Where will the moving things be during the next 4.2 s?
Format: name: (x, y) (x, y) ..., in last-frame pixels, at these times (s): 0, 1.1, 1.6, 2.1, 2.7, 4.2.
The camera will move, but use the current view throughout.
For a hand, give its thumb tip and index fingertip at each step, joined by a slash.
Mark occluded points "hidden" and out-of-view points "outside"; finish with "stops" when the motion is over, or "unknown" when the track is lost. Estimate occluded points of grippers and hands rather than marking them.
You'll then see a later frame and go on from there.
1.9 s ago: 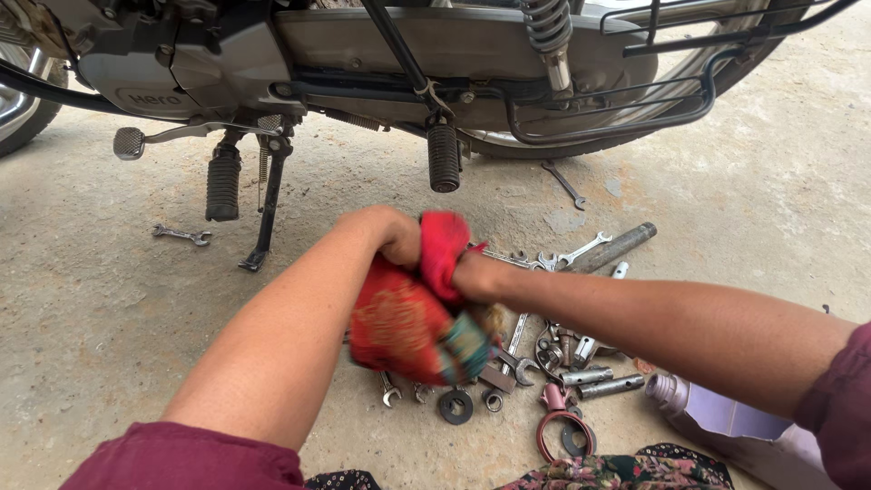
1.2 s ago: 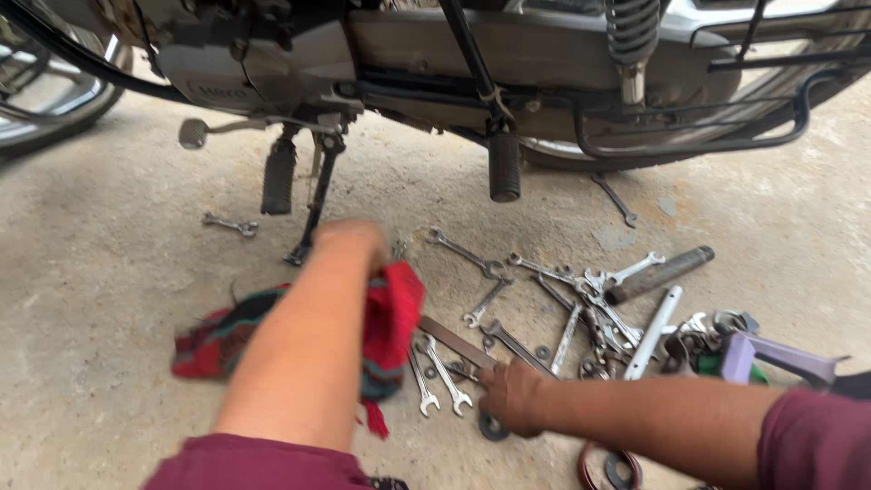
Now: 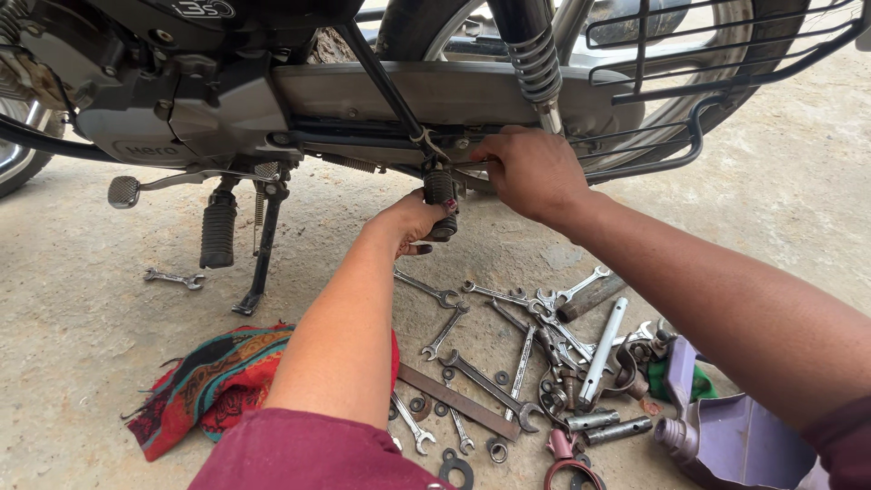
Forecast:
small steel wrench: (476, 166) (468, 167) (453, 159) (446, 164) (454, 158) (468, 173)
left hand: (452, 207)/(441, 199) (464, 211)/(432, 196) (463, 213)/(429, 198) stops
right hand: (493, 163)/(476, 161) (481, 171)/(481, 168) (465, 156)/(465, 153) (463, 157)/(465, 157) (474, 151)/(470, 150) (480, 173)/(479, 171)

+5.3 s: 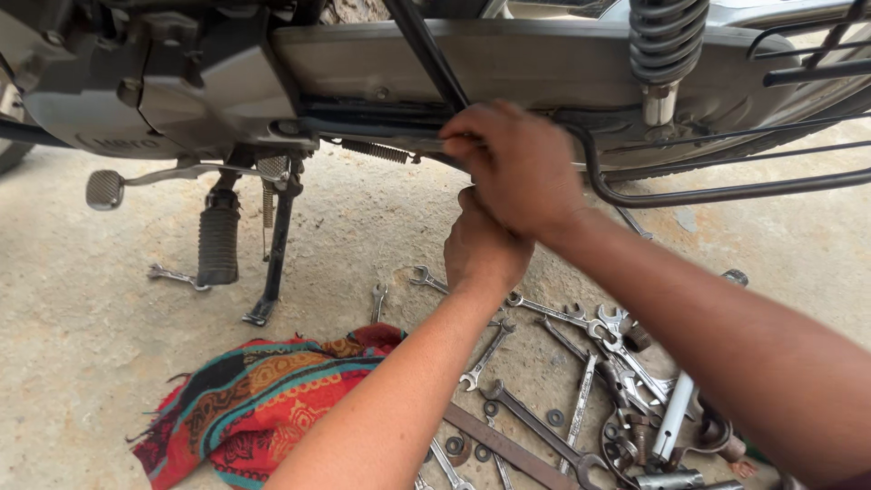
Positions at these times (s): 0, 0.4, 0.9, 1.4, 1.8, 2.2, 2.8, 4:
small steel wrench: (550, 186) (549, 184) (547, 186) (534, 187) (533, 181) (533, 173) (539, 185) hidden
right hand: (455, 145)/(458, 138) (566, 187)/(569, 177) (567, 190)/(570, 185) (552, 190)/(558, 185) (510, 185)/(517, 183) (545, 179)/(550, 171) (561, 189)/(557, 178) (500, 185)/(503, 178)

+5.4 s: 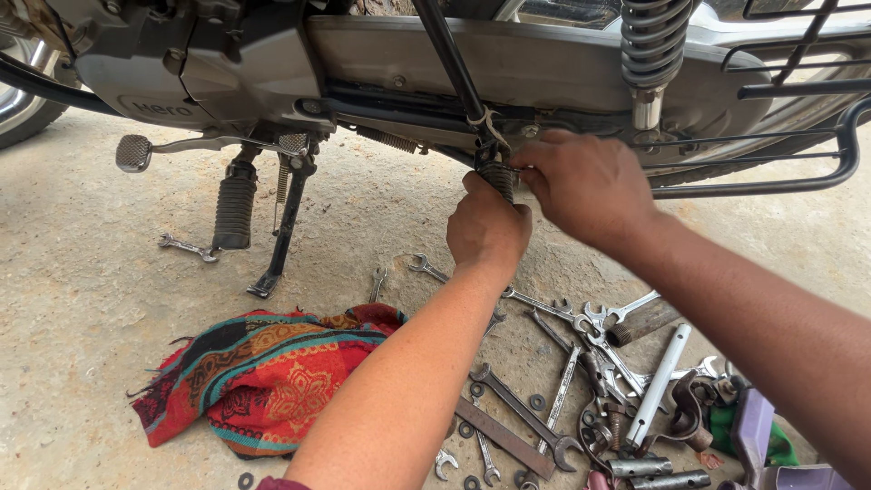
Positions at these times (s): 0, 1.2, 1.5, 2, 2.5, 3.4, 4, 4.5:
small steel wrench: (514, 169) (524, 163) (549, 167) (540, 168) (541, 171) (550, 170) (552, 157) (548, 156)
ribbed rubber folding footpeg: (497, 181) (497, 182) (500, 181) (502, 180) (503, 182) (507, 201) stops
left hand: (520, 209)/(476, 190) (526, 211)/(477, 184) (528, 212)/(483, 183) (528, 214)/(482, 183) (529, 215)/(486, 185) (571, 302)/(516, 233) (625, 341)/(582, 220) (592, 320)/(552, 206)
right hand: (524, 174)/(519, 164) (535, 171)/(531, 160) (562, 176)/(556, 167) (556, 179)/(552, 175) (561, 178)/(554, 168) (561, 181)/(556, 173) (564, 175)/(556, 171) (567, 181)/(560, 178)

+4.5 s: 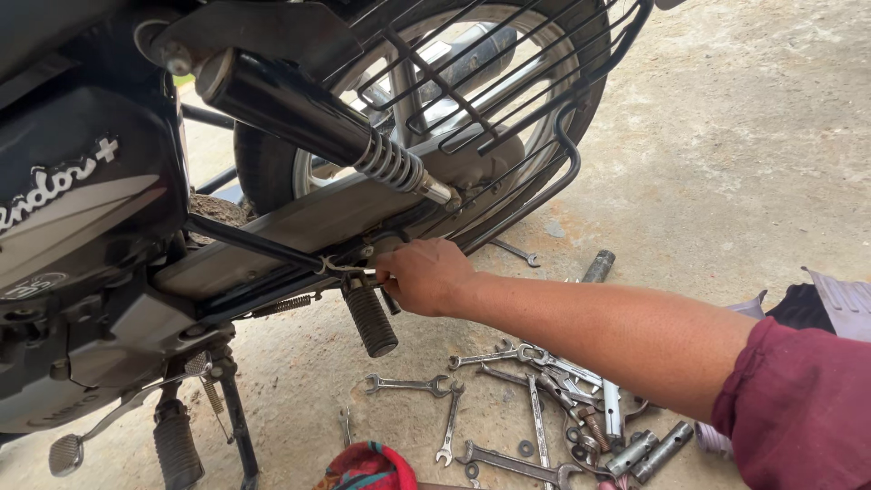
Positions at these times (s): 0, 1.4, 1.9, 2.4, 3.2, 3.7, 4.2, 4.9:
small steel wrench: (365, 271) (363, 287) (368, 290) (373, 293) (374, 300) (368, 296) (365, 296) (360, 295)
ribbed rubber folding footpeg: (369, 318) (351, 300) stops
left hand: (409, 439)/(331, 361) (369, 297)/(363, 303) (386, 310)/(351, 310) (387, 311)/(351, 311) (390, 318)/(341, 302) (389, 318)/(338, 301) stops
right hand: (391, 283)/(388, 280) (376, 287)/(382, 282) (371, 293)/(371, 282) (382, 295)/(387, 290) (390, 306)/(379, 293) (383, 299)/(375, 292) (361, 293)/(358, 291) (370, 294)/(370, 288)

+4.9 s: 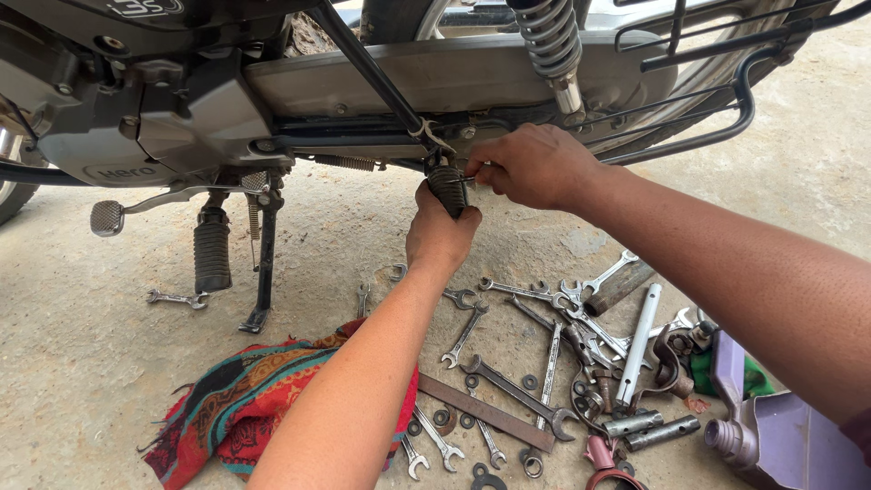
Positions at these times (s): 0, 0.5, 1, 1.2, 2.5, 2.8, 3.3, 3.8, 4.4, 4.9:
small steel wrench: (467, 177) (483, 176) hidden hidden (477, 185) (474, 184) (476, 174) (479, 164) (465, 184) (474, 176)
right hand: (479, 178)/(477, 175) (495, 181)/(493, 176) (475, 180)/(470, 179) (480, 179)/(467, 181) (490, 190)/(486, 182) (485, 188)/(486, 181) (444, 190)/(445, 182) (472, 177)/(463, 164) (483, 188)/(477, 182) (492, 182)/(482, 172)

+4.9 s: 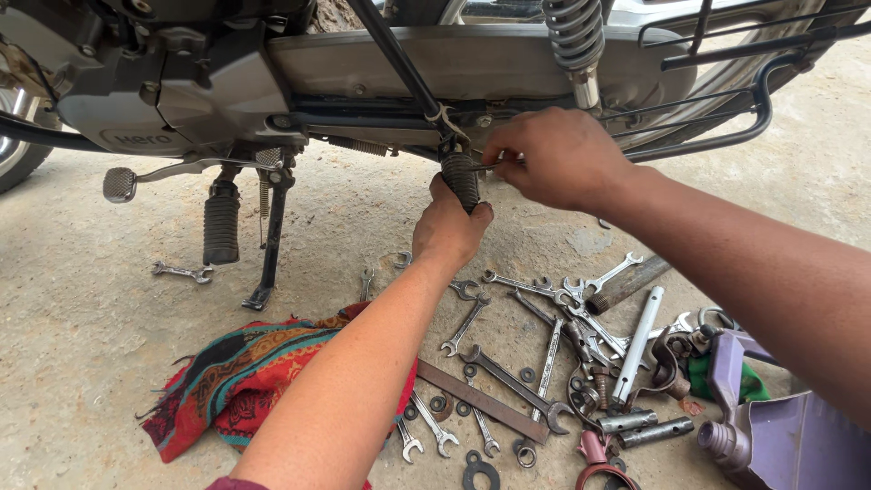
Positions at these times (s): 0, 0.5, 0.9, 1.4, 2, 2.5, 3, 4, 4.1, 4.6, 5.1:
small steel wrench: (487, 166) (481, 174) (482, 172) (475, 175) (484, 162) (481, 179) (478, 184) (476, 188) (473, 184) (490, 169) (481, 196)
left hand: (484, 211)/(430, 175) (483, 212)/(431, 176) (481, 209)/(430, 178) (480, 212)/(430, 180) (483, 207)/(432, 185) (479, 213)/(433, 192) (476, 216)/(432, 194) stops
right hand: (505, 173)/(496, 162) (499, 176)/(494, 170) (490, 178)/(491, 168) (484, 183)/(486, 176) (506, 162)/(488, 145) (499, 191)/(491, 179) (496, 187)/(483, 181) (490, 192)/(476, 186) (488, 188)/(472, 186) (526, 194)/(510, 187) (505, 202)/(491, 198)

